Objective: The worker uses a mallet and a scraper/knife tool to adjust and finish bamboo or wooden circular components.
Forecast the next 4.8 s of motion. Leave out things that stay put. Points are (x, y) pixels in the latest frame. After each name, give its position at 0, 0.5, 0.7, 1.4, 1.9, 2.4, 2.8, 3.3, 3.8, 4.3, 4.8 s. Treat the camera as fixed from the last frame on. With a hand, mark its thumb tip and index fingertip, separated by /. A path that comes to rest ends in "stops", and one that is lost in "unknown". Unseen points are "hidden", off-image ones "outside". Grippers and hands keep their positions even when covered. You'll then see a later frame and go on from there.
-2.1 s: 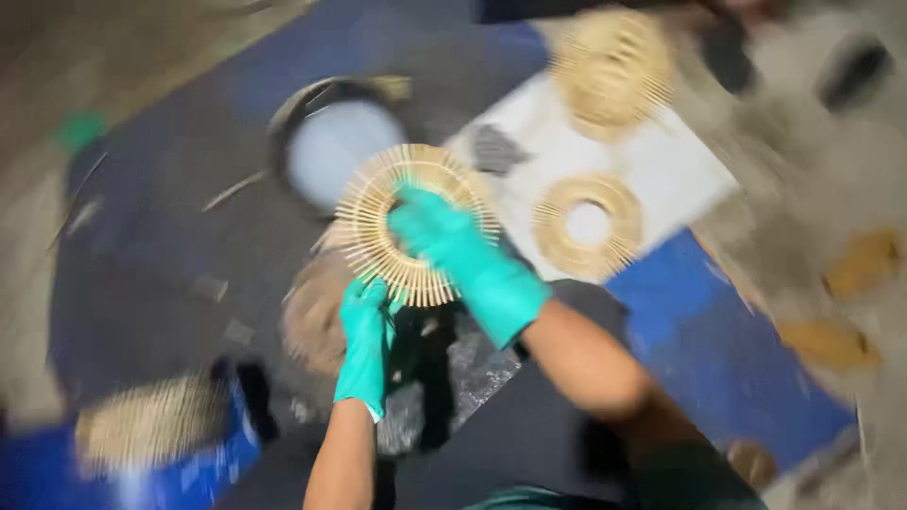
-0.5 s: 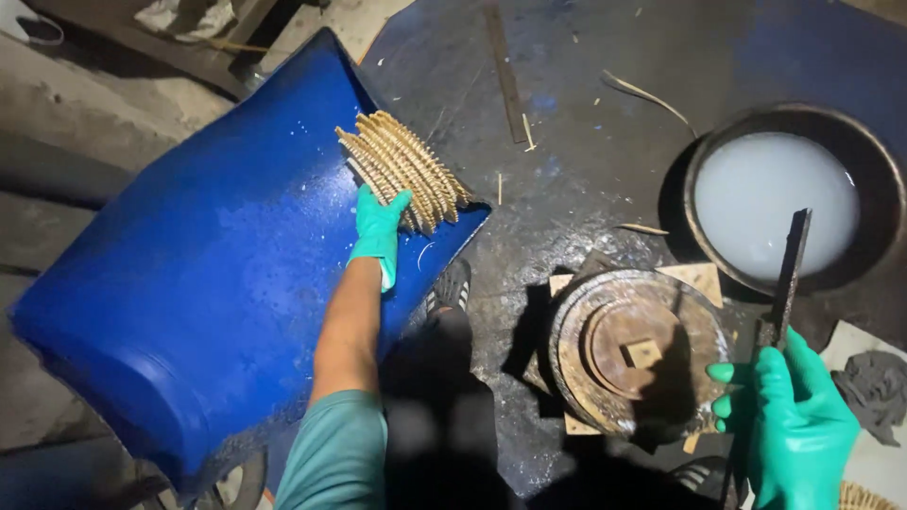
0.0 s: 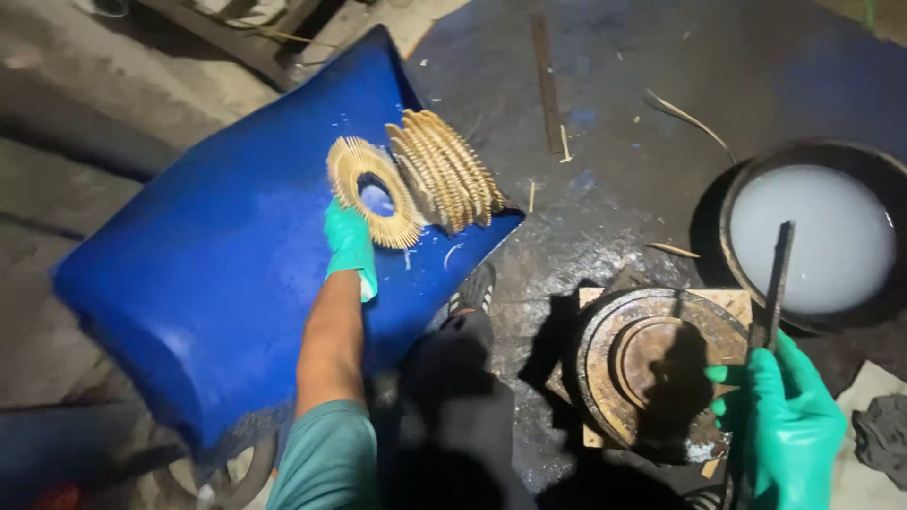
spoked bamboo ring: (373, 193) (391, 211) (585, 252) (766, 393) (765, 409) (788, 418) (770, 401) (779, 435) (757, 401) (764, 405) (770, 414)
long flat metal blade tool: (762, 361) (804, 414) (840, 485) outside outside outside outside outside outside outside outside
left hand: (353, 204)/(348, 195) (304, 257)/(301, 238) (455, 272)/(460, 243) (648, 388)/(654, 356) (657, 386)/(659, 352) (666, 413)/(679, 376) (657, 386)/(663, 357) (672, 410)/(685, 379) (656, 385)/(660, 356) (664, 393)/(666, 358) (662, 401)/(673, 373)
right hand: (757, 358)/(764, 330) (774, 394)/(767, 396) (832, 464)/(801, 433) outside outside outside outside outside outside outside outside

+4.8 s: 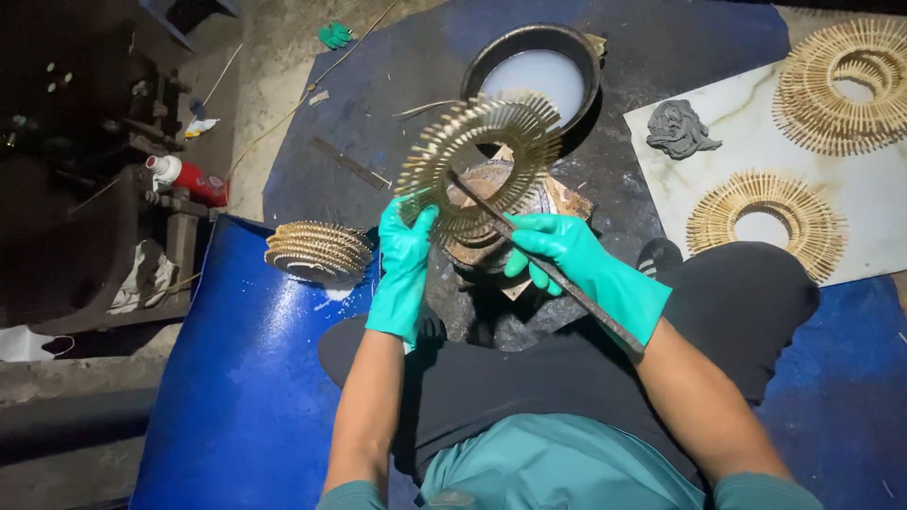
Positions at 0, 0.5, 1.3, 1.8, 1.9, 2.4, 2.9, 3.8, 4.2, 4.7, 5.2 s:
left hand: (435, 211)/(424, 195) (427, 206)/(417, 193) (426, 208)/(415, 194) (438, 213)/(421, 191) (433, 210)/(420, 192) (419, 202)/(410, 192) (427, 211)/(416, 196) (438, 211)/(422, 190) (422, 206)/(411, 194) (422, 206)/(412, 193) (426, 212)/(414, 199)
right hand: (521, 236)/(504, 225) (516, 246)/(502, 236) (517, 235)/(505, 226) (515, 235)/(498, 227) (515, 236)/(500, 231) (515, 234)/(501, 230) (519, 232)/(506, 220) (518, 232)/(501, 222) (520, 223)/(508, 211) (518, 242)/(502, 235) (522, 221)/(513, 206)

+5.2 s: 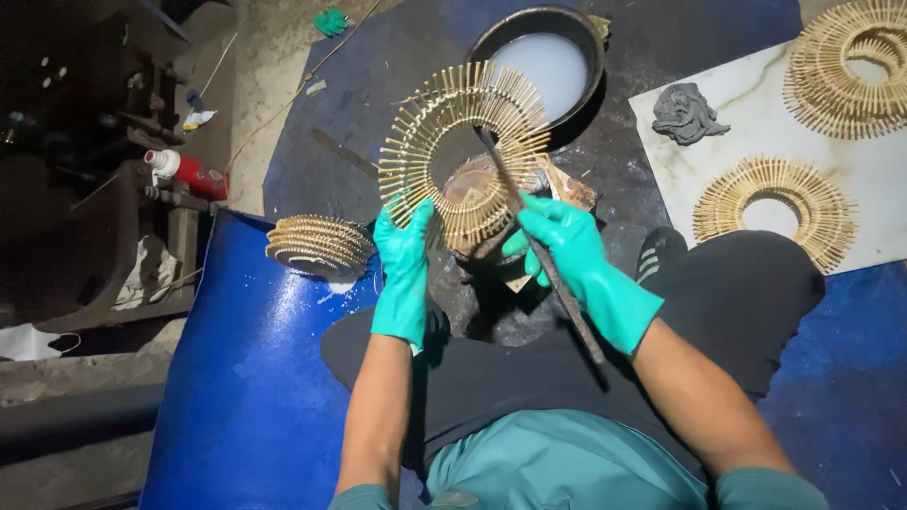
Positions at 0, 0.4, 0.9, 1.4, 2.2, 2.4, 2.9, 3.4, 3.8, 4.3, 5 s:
spoked bamboo ring: (463, 156) (472, 160) (465, 152) (483, 144) (467, 150) (471, 152) (472, 148) (477, 145) (464, 145) (470, 147) (479, 166)
long flat metal blade tool: (540, 246) (547, 268) (543, 250) (547, 261) (553, 264) (554, 265) (549, 266) (544, 263) (541, 257) (540, 249) (548, 267)
right hand: (525, 216)/(516, 200) (517, 243)/(502, 231) (524, 221)/(512, 210) (517, 232)/(501, 228) (520, 234)/(505, 230) (523, 241)/(506, 230) (519, 239)/(505, 240) (519, 234)/(503, 229) (518, 222)/(507, 213) (524, 220)/(510, 212) (522, 240)/(507, 234)

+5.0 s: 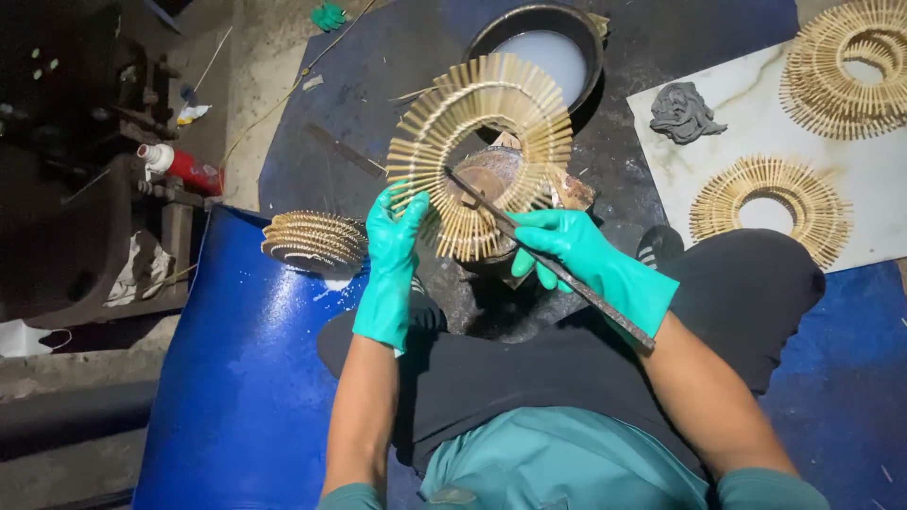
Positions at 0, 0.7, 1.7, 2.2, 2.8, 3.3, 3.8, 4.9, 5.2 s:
spoked bamboo ring: (479, 156) (470, 155) (469, 216) (475, 212) (471, 213) (467, 219) (480, 221) (484, 223) (492, 227)
long flat metal blade tool: (548, 259) (544, 259) (562, 208) (552, 186) (549, 190) (557, 201) (557, 239) (581, 282) (587, 269)
round rusty metal turntable mold: (493, 188) (493, 188) (493, 188) (493, 188) (493, 188) (493, 188) (429, 144) (436, 143) (447, 154)
left hand: (424, 200)/(413, 184) (423, 205)/(411, 188) (451, 266)/(453, 240) (438, 239)/(419, 234) (437, 242)/(427, 239) (473, 235)/(439, 218) (509, 241)/(471, 206) (513, 246)/(484, 205) (508, 264)/(499, 212)
right hand: (523, 232)/(507, 226) (519, 230)/(507, 227) (535, 193)/(546, 213) (530, 195)/(537, 196) (528, 195)/(536, 198) (533, 194)/(543, 207) (553, 227)/(549, 223) (574, 261)/(566, 262) (582, 248)/(577, 246)

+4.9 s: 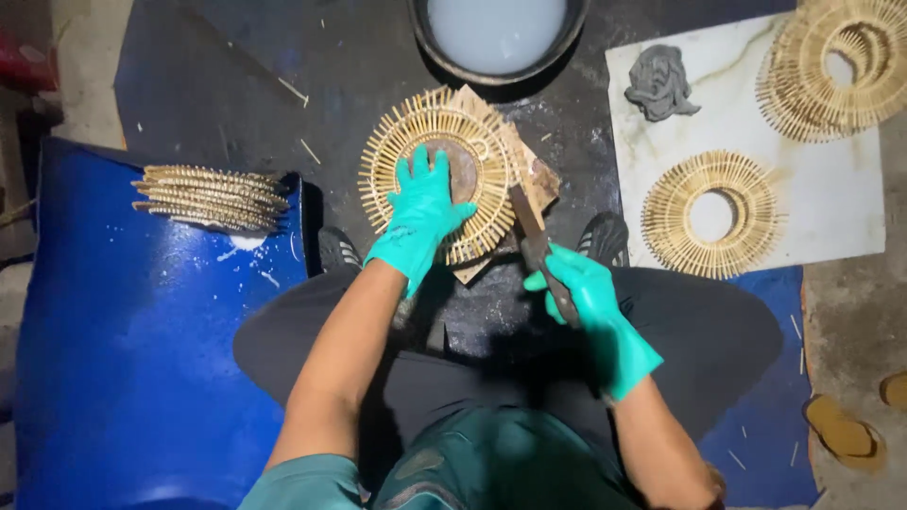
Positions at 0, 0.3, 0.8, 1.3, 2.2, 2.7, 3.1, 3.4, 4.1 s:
spoked bamboo ring: (441, 177) (449, 181) (457, 190) (454, 189) (458, 192) (455, 190) (456, 194) (453, 192) (449, 190)
long flat metal blade tool: (553, 280) (566, 275) (548, 269) (580, 274) (546, 267) (574, 281) (573, 299) (549, 286) (566, 295)
round rusty metal turntable mold: (442, 174) (448, 181) (455, 187) (451, 186) (455, 189) (453, 189) (455, 194) (451, 194) (448, 191)
left hand: (475, 213)/(441, 150) (465, 230)/(459, 162) (489, 201)/(433, 161) (475, 228)/(429, 164) (475, 242)/(442, 170) (468, 245)/(444, 169) (458, 244)/(451, 173) (479, 236)/(439, 166) (469, 240)/(439, 166)
right hand: (551, 259)/(537, 250) (566, 255)/(555, 239) (539, 244)/(529, 234) (577, 254)/(558, 246) (544, 240)/(533, 232) (580, 247)/(567, 242) (569, 269)/(555, 258) (547, 245)/(536, 232) (567, 262)/(552, 253)

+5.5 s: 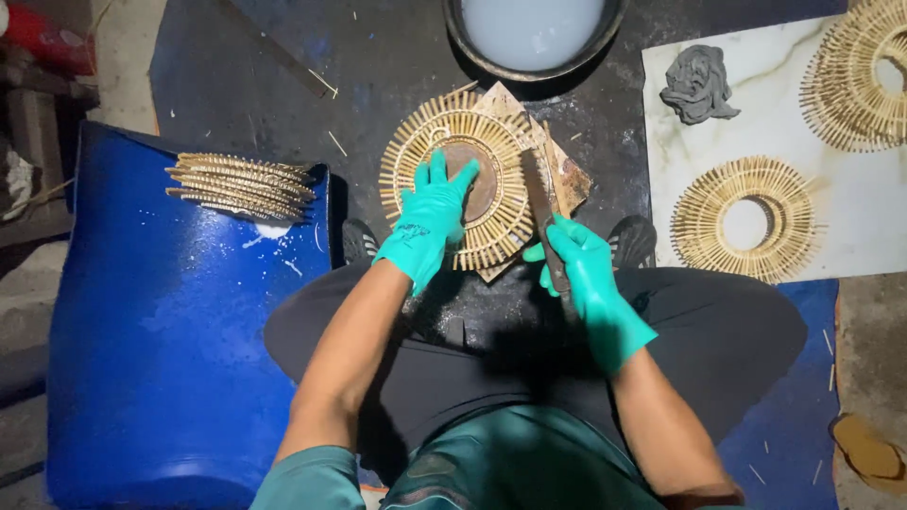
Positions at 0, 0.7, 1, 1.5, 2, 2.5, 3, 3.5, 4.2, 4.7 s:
spoked bamboo ring: (463, 181) (472, 185) (472, 172) (463, 174) (468, 168) (482, 183) (477, 176) (478, 190) (483, 175) (485, 190)
long flat metal blade tool: (553, 248) (595, 249) (584, 192) (523, 94) (523, 94) (523, 94) hidden hidden hidden hidden
round rusty metal turntable mold: (462, 181) (467, 185) (470, 175) (466, 177) (471, 173) (485, 187) (475, 181) (479, 195) (481, 179) (481, 193)
left hand: (458, 238)/(473, 165) (463, 205)/(443, 170) (418, 193)/(410, 169) (438, 159)/(425, 139) (424, 158)/(421, 153) (439, 189)/(438, 179) (410, 176)/(413, 166) (452, 178)/(447, 148) (417, 162)/(420, 147) (447, 180)/(442, 156)
right hand: (550, 231)/(541, 225) (587, 201)/(592, 180) (577, 172)/(598, 133) (500, 137)/(530, 144) (467, 133)/(496, 135) (471, 143)/(498, 140) (546, 66)/(569, 92) (469, 152)/(492, 150) (541, 74)/(570, 88) (476, 147)/(501, 145)

